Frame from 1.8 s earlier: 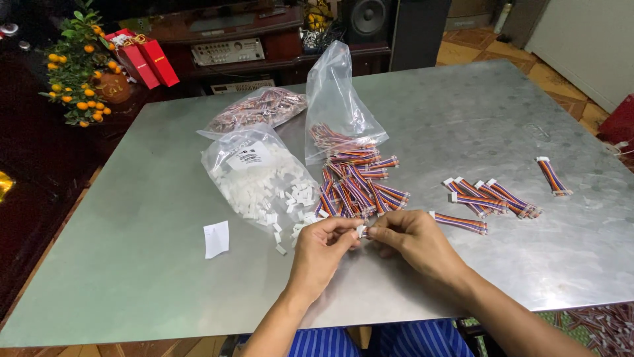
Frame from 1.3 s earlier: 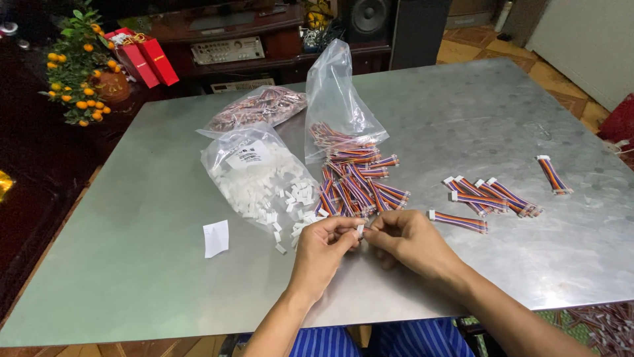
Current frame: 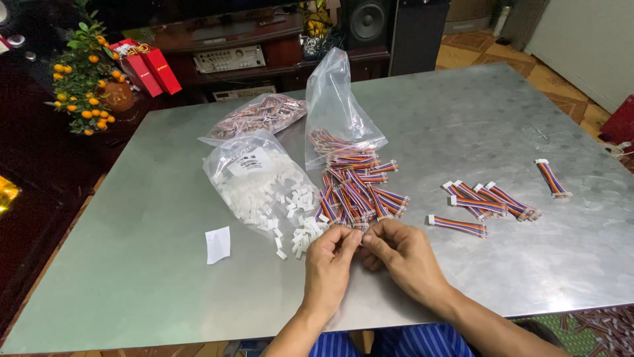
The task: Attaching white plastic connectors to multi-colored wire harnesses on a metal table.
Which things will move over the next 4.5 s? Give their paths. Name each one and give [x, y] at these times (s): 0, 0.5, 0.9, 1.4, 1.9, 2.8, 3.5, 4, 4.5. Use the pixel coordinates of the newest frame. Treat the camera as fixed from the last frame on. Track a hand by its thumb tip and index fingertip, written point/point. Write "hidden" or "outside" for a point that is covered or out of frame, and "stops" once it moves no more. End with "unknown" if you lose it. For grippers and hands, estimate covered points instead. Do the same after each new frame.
multi-colored wire harness: [365, 241] [367, 236] [364, 237] [376, 219] [462, 203] stops
white plastic connector: [358, 233] [358, 232] [356, 233] [365, 215] [447, 185] stops
multi-colored wire harness: hidden hidden hidden hidden hidden [392, 193] [386, 184] [360, 217] [377, 218]
left hand: [358, 233]/[358, 250] [354, 226]/[352, 247] [352, 224]/[353, 244] [345, 223]/[356, 230] [354, 226]/[358, 228] [365, 231]/[370, 232] [364, 231]/[369, 217] [358, 237]/[365, 237] [376, 247]/[378, 250]
right hand: [364, 237]/[366, 248] [359, 238]/[369, 251] [359, 239]/[367, 253] [375, 221]/[371, 229] [383, 216]/[381, 211] [402, 203]/[403, 188] [393, 204]/[392, 203] [367, 235]/[365, 214] [370, 235]/[376, 244]

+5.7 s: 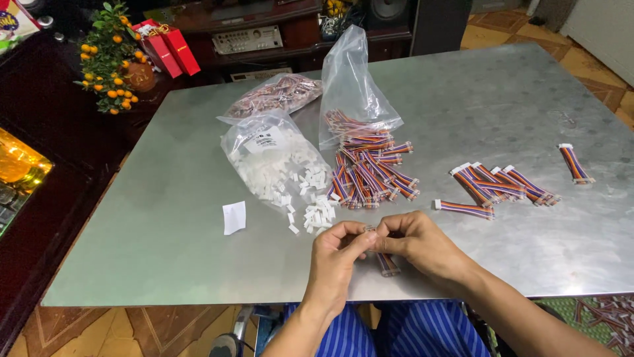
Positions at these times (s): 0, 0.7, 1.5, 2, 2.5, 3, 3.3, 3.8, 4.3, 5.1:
multi-colored wire harness: [382, 254] [381, 217] [385, 213] [397, 212] [394, 215] [386, 219] stops
white plastic connector: hidden hidden [357, 218] [366, 208] [368, 210] [374, 215] [376, 219] stops
left hand: [374, 234]/[370, 233] [339, 237]/[330, 220] [357, 219]/[364, 215] [363, 207]/[367, 199] [363, 207]/[369, 199] [369, 211]/[375, 203] [371, 222]/[377, 209] stops
right hand: [366, 242]/[380, 252] [380, 220]/[380, 227] [381, 214]/[380, 219] [384, 212]/[384, 218] [379, 216]/[379, 220] [385, 219]/[386, 229] [385, 224]/[385, 230] [382, 220]/[380, 224] [377, 222]/[378, 230] [381, 230]/[384, 234]

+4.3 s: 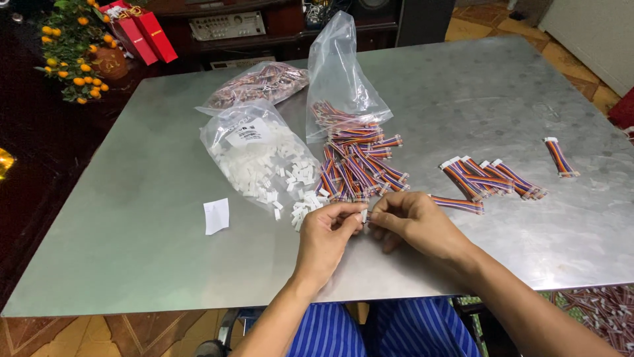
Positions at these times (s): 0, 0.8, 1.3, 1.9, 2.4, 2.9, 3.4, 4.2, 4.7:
multi-colored wire harness: [372, 217] [375, 216] [369, 218] [365, 217] [365, 216] [365, 217] [381, 227] hidden hidden
left hand: [360, 216]/[366, 205] [360, 215]/[365, 202] [358, 207]/[361, 218] [353, 204]/[352, 224] [355, 204]/[354, 222] [358, 209]/[357, 221] [352, 210]/[366, 208] [357, 206]/[366, 207] [356, 207]/[363, 209]
right hand: [368, 217]/[369, 224] [371, 225]/[375, 228] [367, 213]/[366, 225] [360, 221]/[364, 229] [360, 214]/[365, 227] [362, 218]/[372, 233] [365, 214]/[367, 226] [423, 171]/[432, 156] [413, 161]/[409, 160]

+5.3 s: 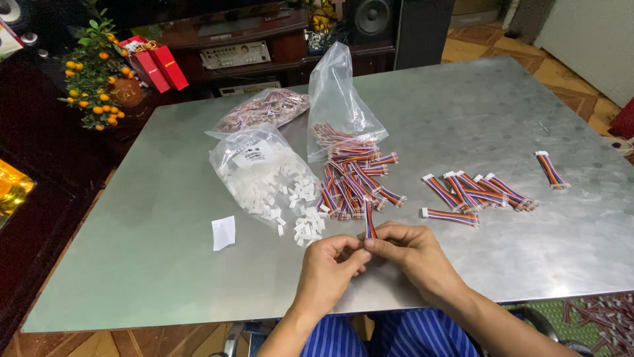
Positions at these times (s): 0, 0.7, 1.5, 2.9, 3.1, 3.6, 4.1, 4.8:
multi-colored wire harness: [369, 220] [382, 246] [383, 268] [395, 223] [393, 226] [392, 228] [381, 230] [376, 229]
white plastic connector: hidden hidden hidden [354, 219] [362, 216] [363, 221] [368, 225] [364, 226]
left hand: [369, 251]/[371, 256] [382, 270]/[379, 279] [371, 241]/[368, 247] [350, 219]/[356, 214] [357, 218]/[363, 210] [359, 219]/[364, 212] [363, 223]/[367, 214] [362, 230]/[366, 218]
right hand: [368, 244]/[365, 249] [374, 236]/[386, 251] [360, 252]/[382, 265] [379, 221]/[378, 232] [378, 223]/[373, 231] [374, 228]/[374, 234] [381, 230]/[381, 240] [377, 228]/[374, 234]

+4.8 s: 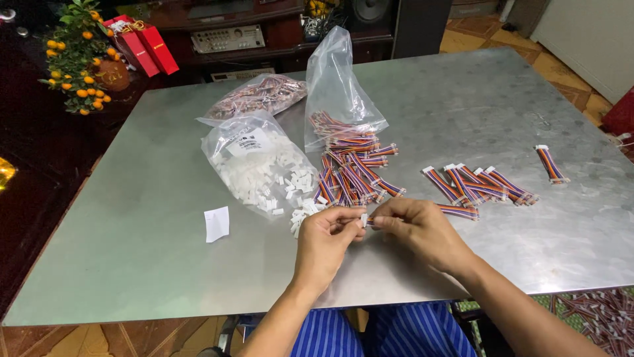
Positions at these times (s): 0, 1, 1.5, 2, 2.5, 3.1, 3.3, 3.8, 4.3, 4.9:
multi-colored wire harness: [374, 222] [365, 224] [377, 238] [370, 226] [369, 226] [427, 197] [449, 186] stops
white plastic connector: [364, 219] [357, 220] [361, 220] [364, 221] [361, 221] [393, 198] [405, 189] [428, 173] stops
multi-colored wire harness: hidden hidden hidden hidden hidden hidden [379, 170] [374, 179] [380, 219] [374, 252]
left hand: [360, 223]/[365, 210] [357, 214]/[363, 223] [363, 219]/[368, 228] [359, 216]/[362, 230] [357, 215]/[355, 231] [350, 207]/[354, 210] [352, 210]/[356, 211] [367, 218]/[366, 210] [376, 240]/[378, 245] [368, 226]/[363, 226]
right hand: [377, 221]/[373, 227] [364, 228]/[367, 232] [369, 222]/[373, 235] [362, 223]/[369, 238] [364, 226]/[374, 243] [406, 181]/[407, 171] [373, 175]/[383, 173] [374, 196]/[376, 202] [373, 214]/[382, 226] [360, 232]/[374, 248]

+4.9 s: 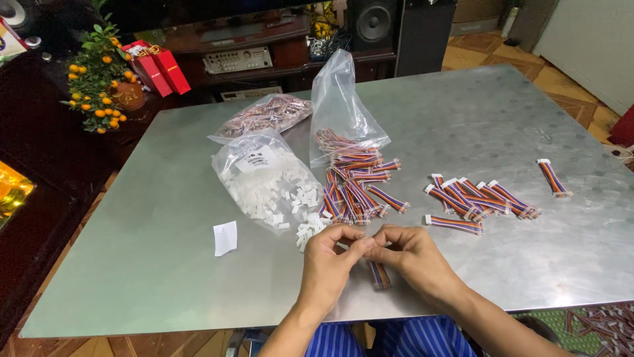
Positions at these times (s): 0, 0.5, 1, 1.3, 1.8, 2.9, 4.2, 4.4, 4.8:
multi-colored wire harness: [377, 266] [377, 224] [385, 215] [387, 213] [384, 220] [392, 232] [382, 237] [382, 238] [376, 238]
left hand: [371, 240]/[366, 240] [356, 229]/[351, 216] [336, 249]/[336, 241] [318, 245]/[323, 239] [353, 236]/[353, 231] [360, 224]/[365, 217] [367, 237]/[369, 223] stops
right hand: [363, 246]/[377, 262] [381, 231]/[377, 233] [383, 218]/[384, 224] [386, 216]/[387, 222] [381, 222]/[383, 227] [375, 233]/[375, 237] [382, 239]/[382, 247] [379, 241]/[382, 251] [376, 238]/[376, 244]

